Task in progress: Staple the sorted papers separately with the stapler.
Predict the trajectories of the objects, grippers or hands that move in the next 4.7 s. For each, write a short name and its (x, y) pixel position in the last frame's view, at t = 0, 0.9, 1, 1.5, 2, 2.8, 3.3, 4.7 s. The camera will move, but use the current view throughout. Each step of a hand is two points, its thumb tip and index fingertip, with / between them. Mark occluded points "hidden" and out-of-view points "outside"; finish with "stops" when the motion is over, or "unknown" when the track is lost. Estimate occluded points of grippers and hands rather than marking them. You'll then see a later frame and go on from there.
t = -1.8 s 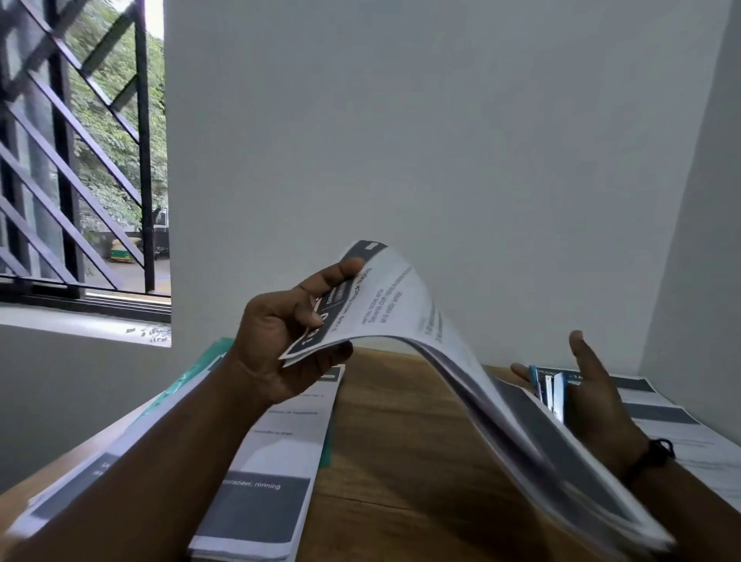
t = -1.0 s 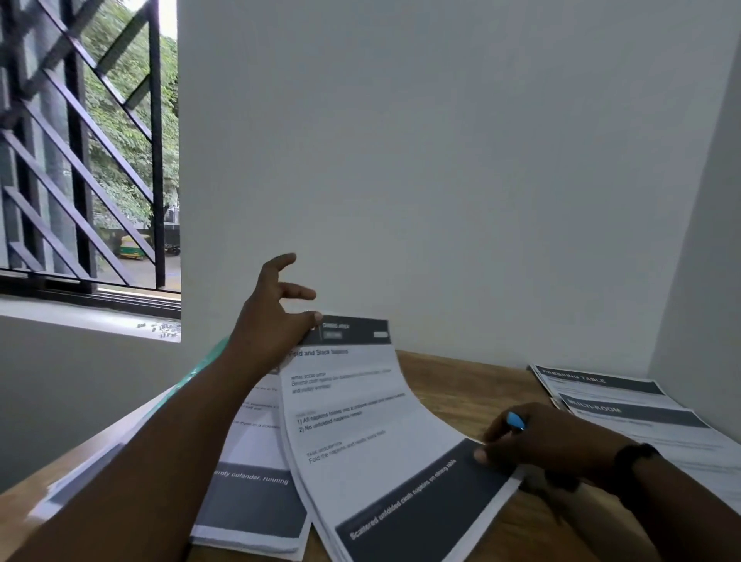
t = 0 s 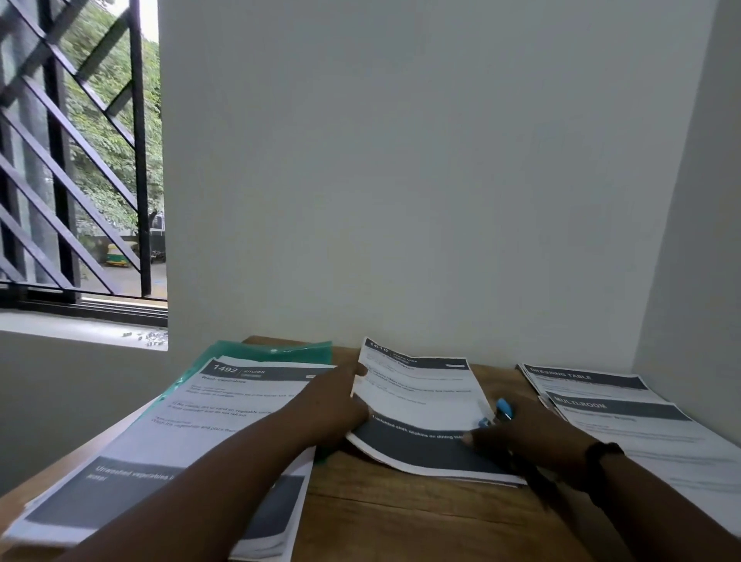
blue and metal stapler: (501, 414) (479, 435) (468, 435) (308, 478) (577, 406) outside outside (725, 346)
paper stack titled Fold and Stack Napkins: (426, 411) (402, 398) stops
paper stack titled Multi-Room: (660, 452) (660, 452) (660, 452) (660, 452) (660, 452) outside outside (697, 296)
left hand: (377, 411)/(370, 366) (352, 375)/(329, 357) (295, 376)/(265, 358) (168, 429)/(124, 430) (367, 409)/(336, 401) (656, 463)/(623, 453) outside/(728, 433) (512, 307)/(505, 289)
right hand: (459, 444)/(480, 425) (428, 453)/(450, 421) (415, 445)/(439, 427) (235, 503)/(285, 503) (546, 426)/(591, 445) outside outside (654, 329)/(676, 327)

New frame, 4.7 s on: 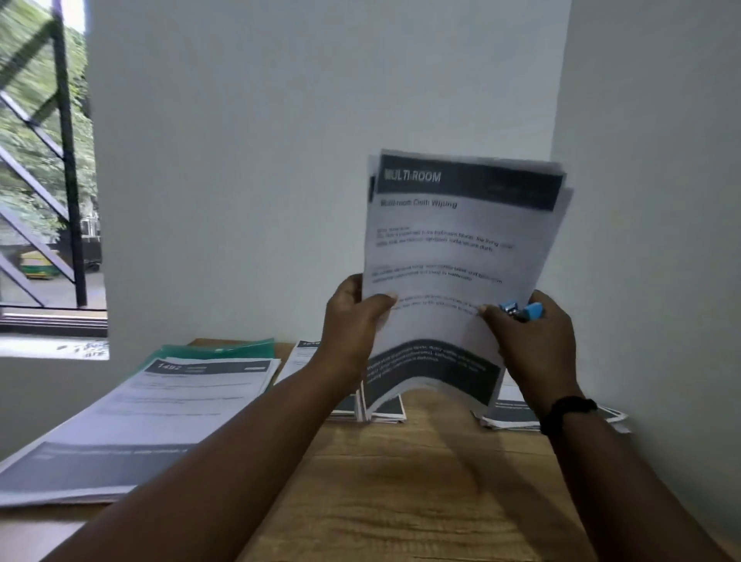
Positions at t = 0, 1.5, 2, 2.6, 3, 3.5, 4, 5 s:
blue and metal stapler: (523, 312) (525, 310) (445, 137) (435, 319) (384, 377) (395, 372) (394, 360) (407, 377)
paper stack titled Multi-Room: (454, 278) (404, 332) (381, 304) (362, 240) (305, 303) (281, 285) (279, 268) (304, 333)
left hand: (394, 294)/(389, 281) (351, 304)/(356, 300) (335, 255)/(335, 260) (424, 331)/(407, 330) (354, 341)/(353, 338) (345, 335)/(345, 331) (343, 329)/(338, 320) (363, 363)/(364, 362)
right hand: (486, 304)/(498, 302) (486, 298)/(509, 262) (425, 197)/(431, 194) (421, 298)/(424, 291) (366, 353)/(368, 351) (371, 337)/(370, 349) (384, 330)/(367, 336) (380, 337)/(384, 360)

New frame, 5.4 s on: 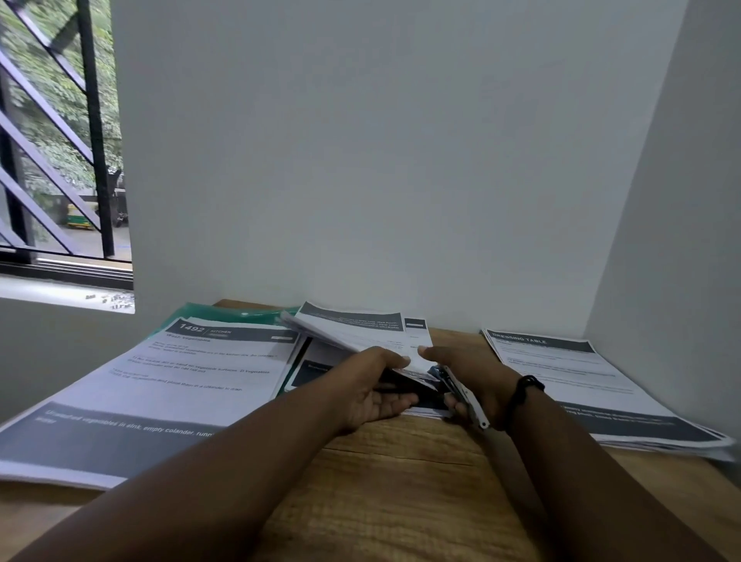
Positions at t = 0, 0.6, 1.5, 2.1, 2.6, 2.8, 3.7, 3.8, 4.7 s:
blue and metal stapler: (461, 395) (452, 392) (459, 380) (446, 368) (428, 358) (424, 358) (407, 354) (404, 355) (504, 344)
paper stack titled Multi-Room: (365, 336) (360, 332) (353, 328) (358, 260) (361, 231) (365, 227) (362, 220) (363, 218) (427, 248)
left hand: (410, 367)/(412, 376) (406, 363)/(409, 375) (401, 365)/(405, 361) (406, 338)/(398, 326) (405, 322)/(400, 316) (395, 308)/(397, 315) (385, 306)/(400, 321) (385, 306)/(398, 321) (363, 308)/(371, 297)
right hand: (419, 348)/(424, 371) (408, 342)/(409, 363) (427, 347)/(427, 369) (439, 355)/(411, 349) (417, 340)/(403, 343) (420, 340)/(404, 346) (403, 335)/(390, 341) (401, 334)/(387, 339) (536, 286)/(488, 297)

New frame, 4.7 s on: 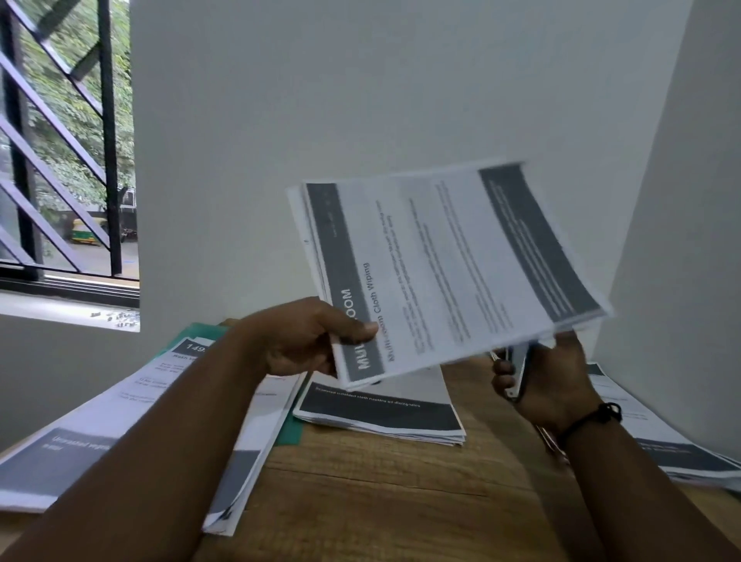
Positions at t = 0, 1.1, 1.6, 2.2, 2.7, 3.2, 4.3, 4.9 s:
blue and metal stapler: (516, 369) (453, 397) (516, 357) (511, 376) (514, 372) (671, 401) (687, 431) (707, 413)
paper stack titled Multi-Room: (440, 272) (353, 409) (428, 370) (429, 399) (426, 402) (436, 401) stops
left hand: (375, 332)/(382, 320) (301, 274)/(302, 278) (376, 365)/(362, 351) (384, 398)/(367, 377) (387, 398)/(363, 370) (514, 392)/(504, 399) (573, 401)/(543, 392) (549, 394)/(534, 392)
right hand: (548, 310)/(498, 320) (421, 408)/(432, 415) (483, 373)/(489, 376) (480, 393)/(498, 397) (488, 388)/(505, 389) (679, 418)/(684, 408) (681, 447)/(673, 438) (691, 447)/(698, 439)

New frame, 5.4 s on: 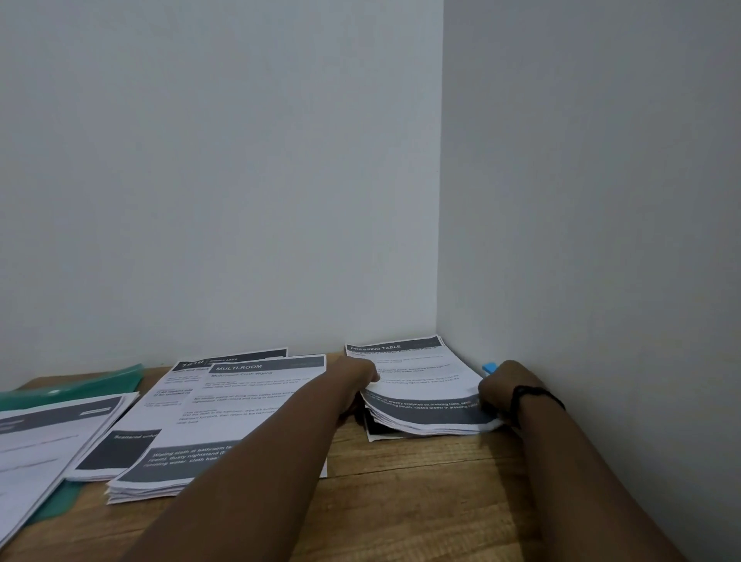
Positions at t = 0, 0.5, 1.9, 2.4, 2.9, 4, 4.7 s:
blue and metal stapler: (491, 370) (499, 395) (489, 320) (498, 325) (486, 322) (493, 312) (482, 254)
paper stack titled Dressing Table: (419, 385) (412, 388) (401, 287) (419, 309) (416, 310) (423, 275) (283, 286)
left hand: (378, 382)/(366, 376) (368, 383)/(365, 382) (369, 288)/(367, 279) (385, 285)/(379, 278) (375, 265)/(376, 266) (376, 309)/(369, 303) (219, 286)/(221, 291)
right hand: (487, 395)/(483, 380) (479, 410)/(487, 412) (457, 322)/(464, 320) (465, 322)/(472, 313) (454, 322)/(474, 298) (463, 310)/(474, 311) (422, 252)/(459, 221)

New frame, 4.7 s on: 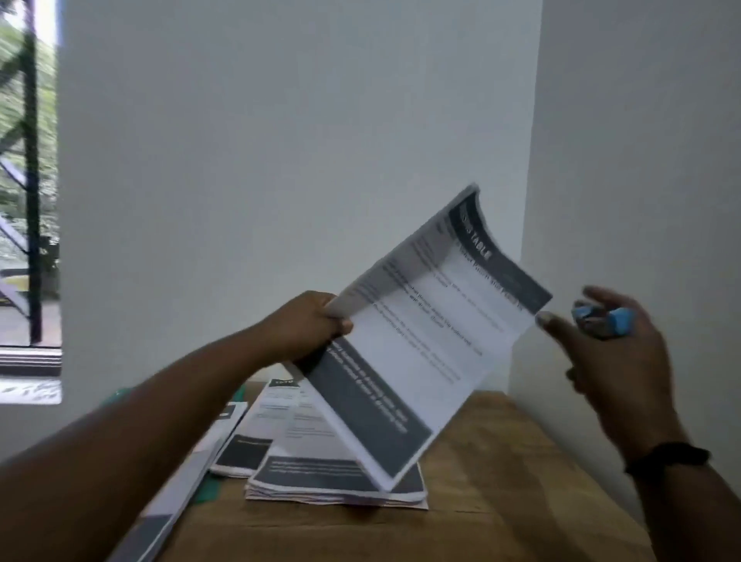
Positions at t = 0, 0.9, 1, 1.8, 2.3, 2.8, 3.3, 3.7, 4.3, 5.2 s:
blue and metal stapler: (603, 320) (371, 276) (411, 289) (377, 389) (370, 392) (359, 385) (297, 434) (288, 431) stops
paper stack titled Dressing Table: (419, 330) (326, 360) (335, 320) (317, 369) (310, 365) (294, 361) (240, 319) (241, 315) stops
left hand: (352, 322)/(351, 326) (273, 266)/(262, 234) (276, 278)/(278, 283) (310, 415)/(308, 406) (316, 418)/(309, 405) (304, 414)/(298, 395) (268, 373)/(260, 362) (274, 375)/(268, 367) (273, 374)/(263, 367) (277, 376)/(273, 366)
right hand: (544, 313)/(577, 287) (366, 316)/(377, 312) (374, 312)/(378, 312) (348, 390)/(353, 393) (346, 380)/(346, 386) (329, 375)/(332, 388) (283, 413)/(272, 423) (277, 415)/(273, 416) (291, 412)/(275, 411) (282, 410)/(273, 418)

